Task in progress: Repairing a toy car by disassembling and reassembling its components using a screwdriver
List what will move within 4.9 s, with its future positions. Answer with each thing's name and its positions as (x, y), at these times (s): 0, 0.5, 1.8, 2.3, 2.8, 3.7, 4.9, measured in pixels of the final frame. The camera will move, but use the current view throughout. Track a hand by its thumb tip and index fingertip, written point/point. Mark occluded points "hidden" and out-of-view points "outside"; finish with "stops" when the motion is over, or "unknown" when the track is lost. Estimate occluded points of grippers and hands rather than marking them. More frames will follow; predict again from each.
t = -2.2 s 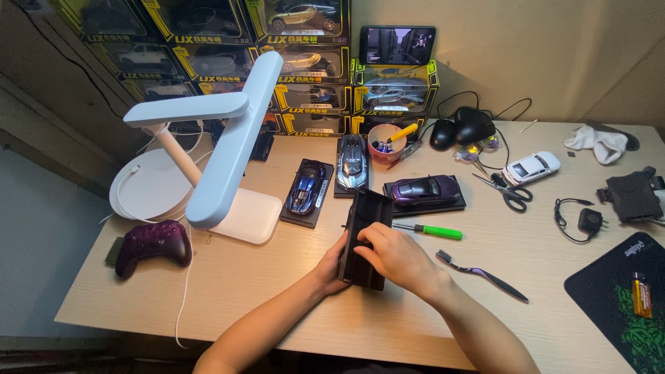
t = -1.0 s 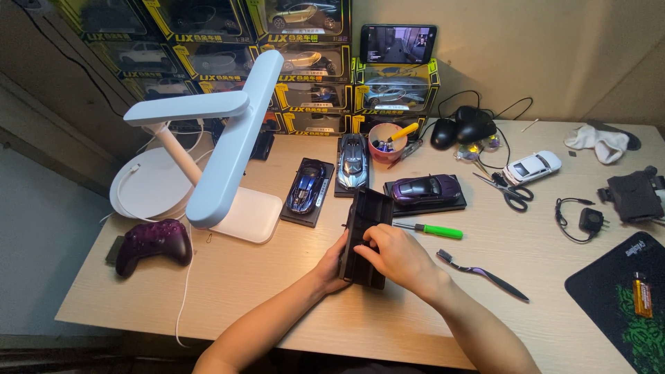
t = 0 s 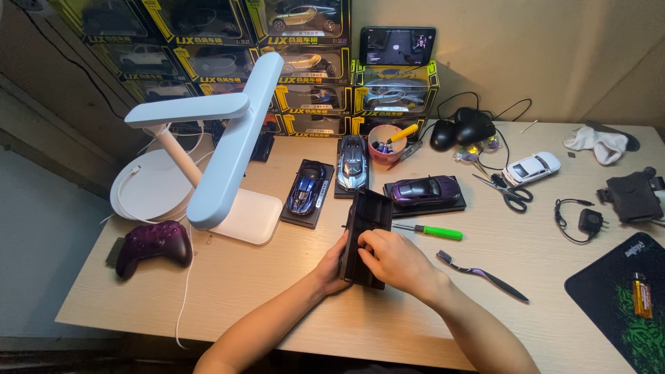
black plastic toy car display base: (366, 238) (366, 238) (365, 236) (363, 234) (349, 225) (360, 235) (361, 236)
left hand: (349, 229)/(370, 241) (349, 224)/(372, 238) (346, 226)/(370, 236) (344, 225)/(369, 234) (325, 222)/(353, 219) (337, 226)/(368, 230) (338, 228)/(369, 232)
right hand: (359, 250)/(362, 248) (356, 252)/(359, 252) (361, 240)/(359, 240) (363, 238)/(364, 238) (394, 234)/(398, 238) (369, 225)/(367, 223) (374, 223)/(370, 222)

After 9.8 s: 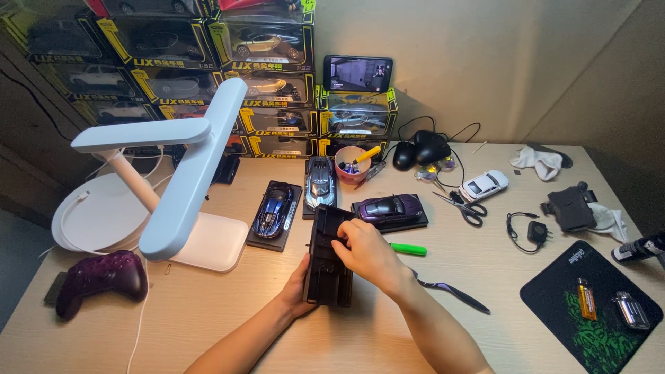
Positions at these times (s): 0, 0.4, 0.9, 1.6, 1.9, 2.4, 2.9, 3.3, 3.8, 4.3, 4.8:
right hand: (334, 243)/(341, 239) (333, 240)/(351, 253) (338, 241)/(338, 240) (346, 242)/(339, 252) (331, 244)/(340, 236) (341, 245)/(343, 245) (341, 244)/(341, 238) (339, 247)/(340, 241) stops

